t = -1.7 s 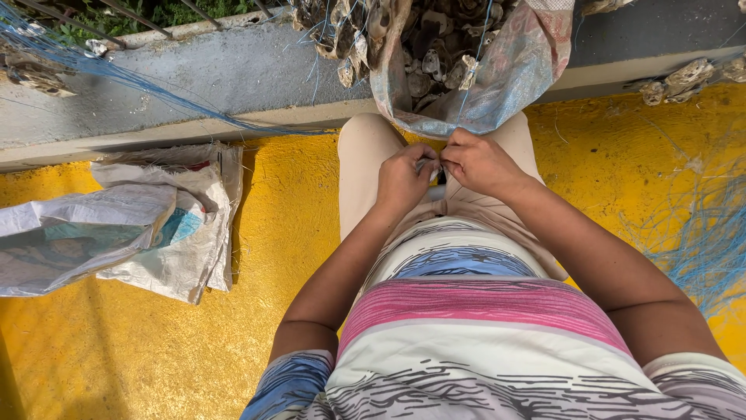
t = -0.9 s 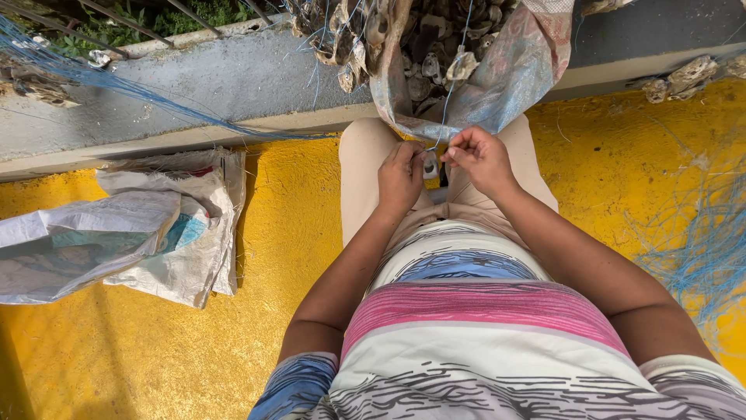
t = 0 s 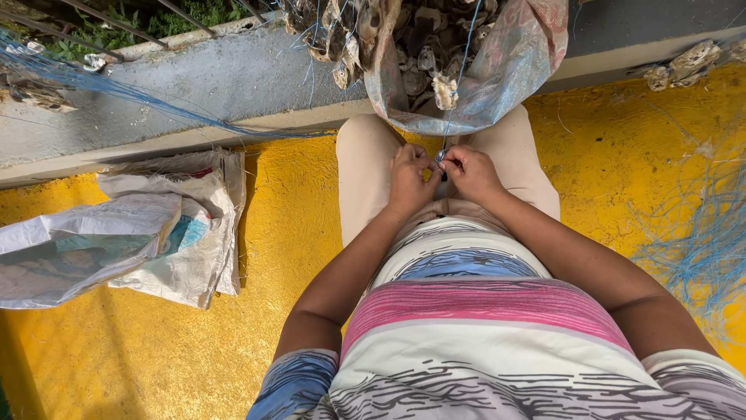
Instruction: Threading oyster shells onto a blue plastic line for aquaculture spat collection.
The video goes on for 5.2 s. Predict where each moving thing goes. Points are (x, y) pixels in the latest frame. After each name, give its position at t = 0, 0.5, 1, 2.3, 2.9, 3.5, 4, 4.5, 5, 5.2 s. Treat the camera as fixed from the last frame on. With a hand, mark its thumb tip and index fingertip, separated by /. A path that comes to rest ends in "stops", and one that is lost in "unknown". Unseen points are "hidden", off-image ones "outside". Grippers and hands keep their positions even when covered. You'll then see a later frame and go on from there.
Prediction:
small grey oyster shell: (441, 161) (437, 164) hidden hidden (306, 138) hidden hidden hidden hidden hidden
blue line strung with shells: (455, 89) (456, 92) (451, 90) (454, 52) hidden hidden hidden hidden hidden hidden
bunch of oyster shell strings: (332, 33) (332, 33) (332, 33) (332, 33) (332, 33) outside outside outside outside outside
left hand: (437, 170)/(434, 167) (438, 169)/(441, 157) (443, 163)/(439, 155) (438, 145)/(435, 149) (290, 126)/(294, 122) outside outside outside outside outside
right hand: (442, 164)/(446, 162) (449, 166)/(455, 163) (440, 176)/(445, 170) (448, 161)/(447, 167) (434, 134)/(422, 137) (478, 142)/(467, 144) (434, 104)/(428, 75) (422, 66)/(436, 6) (417, 17)/outside (431, 25)/outside

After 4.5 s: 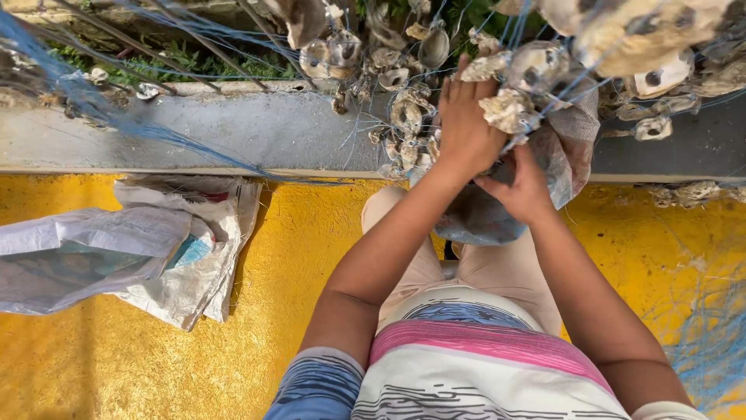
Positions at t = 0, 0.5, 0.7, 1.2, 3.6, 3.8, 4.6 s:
bunch of oyster shell strings: (490, 76) (488, 47) (490, 53) (490, 54) (419, 93) stops
left hand: (513, 104)/(495, 69) (445, 42)/(447, 3) (460, 16)/outside (449, 39)/(437, 10) unknown
right hand: (481, 174)/(504, 128) (483, 130)/(495, 100) (494, 140)/(496, 107) (502, 155)/(490, 144) (525, 183)/(516, 166) (529, 184)/(519, 167) (430, 97)/(468, 6)

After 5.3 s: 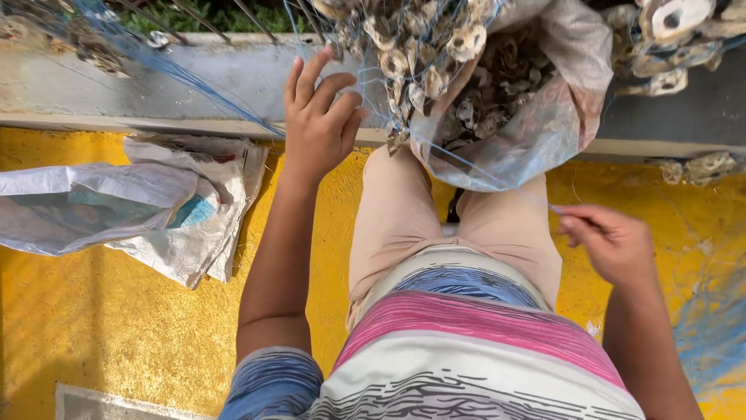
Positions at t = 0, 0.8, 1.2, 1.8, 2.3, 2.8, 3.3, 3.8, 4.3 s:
blue plastic line: (478, 171) (597, 106) (578, 151) (570, 114) (466, 115) (462, 121) (457, 134) (459, 170) (445, 84)
white oval oyster shell: hidden hidden hidden hidden (414, 165) (428, 164) (435, 167) (434, 153) (461, 132)
left hand: (368, 105)/(353, 109) (425, 145)/(438, 145) (474, 101)/(473, 105) (503, 108)/(509, 97) (415, 158)/(413, 130) (431, 159)/(435, 135) (440, 163)/(447, 144) (430, 158)/(431, 143) (439, 137)/(452, 109)
right hand: (570, 225)/(564, 212) (665, 174)/(669, 169) (632, 158)/(641, 152) (656, 108)/(665, 107) (480, 129)/(482, 125) (471, 140)/(467, 138) (456, 147)/(454, 143) (514, 176)/(509, 174) (557, 137)/(581, 106)

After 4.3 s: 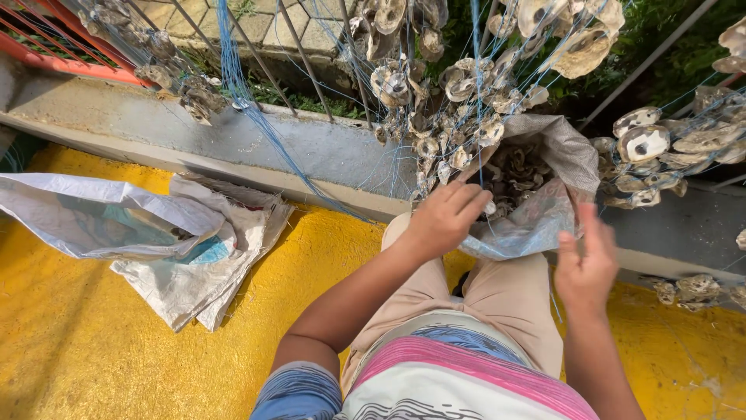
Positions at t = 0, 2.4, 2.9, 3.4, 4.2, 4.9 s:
blue plastic line: (480, 169) hidden hidden outside (545, 69) (550, 142)
white oval oyster shell: (487, 208) outside outside outside outside hidden
left hand: (468, 209)/(483, 188) outside outside outside outside (461, 105)/(462, 99)

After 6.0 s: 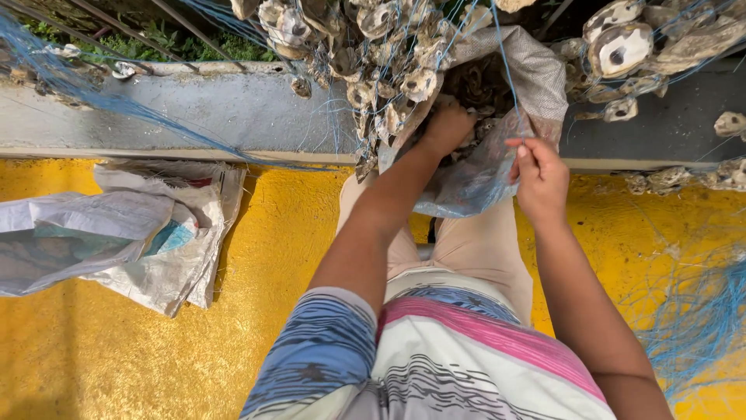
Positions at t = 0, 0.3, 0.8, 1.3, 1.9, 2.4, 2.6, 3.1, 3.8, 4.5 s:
blue plastic line: (508, 76) (482, 93) (485, 108) (493, 118) (503, 89) (448, 194) (463, 193) (428, 167) (395, 217) (396, 181)
small rough oyster shell: hidden (478, 140) (455, 126) hidden hidden hidden hidden hidden hidden hidden
tan pointed oyster shell: hidden hidden hidden hidden (474, 169) (381, 158) (379, 159) (323, 182) (355, 217) (370, 217)
left hand: (460, 127)/(463, 122) (466, 130)/(468, 121) (454, 119)/(459, 113) (467, 128)/(465, 127) (470, 160)/(471, 153) (379, 154)/(383, 151) (377, 158)/(382, 155) (327, 183)/(321, 157) (361, 216)/(357, 180) (376, 216)/(377, 185)
right hand: (519, 149)/(509, 143) (487, 146)/(494, 132) (480, 151)/(486, 151) (504, 172)/(497, 174) (535, 150)/(526, 149) (509, 224)/(493, 212) (568, 209)/(550, 196) (456, 149)/(456, 129) (409, 210)/(423, 205) (396, 205)/(406, 198)

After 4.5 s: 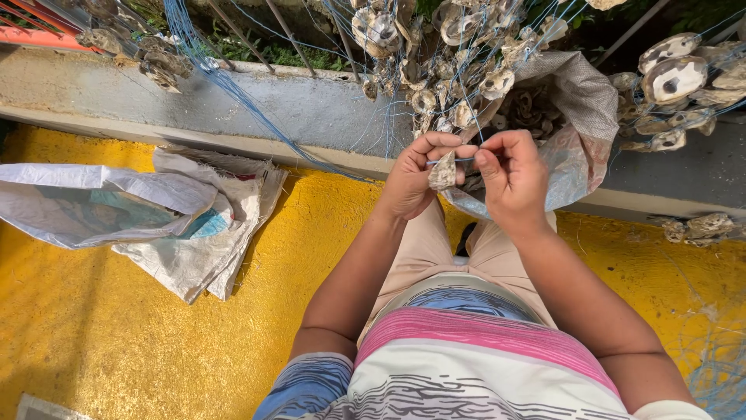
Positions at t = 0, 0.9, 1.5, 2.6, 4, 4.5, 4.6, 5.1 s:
blue plastic line: (476, 138) (536, 190) (465, 155) outside outside outside outside outside
tan pointed oyster shell: (443, 171) (440, 130) (437, 91) (430, 12) outside outside outside outside
left hand: (450, 171)/(455, 143) (426, 128)/(436, 113) (430, 83)/(436, 45) outside outside outside outside outside
right hand: (474, 157)/(483, 154) (639, 208)/(631, 205) (471, 166)/(475, 141) outside outside outside outside (489, 12)/outside

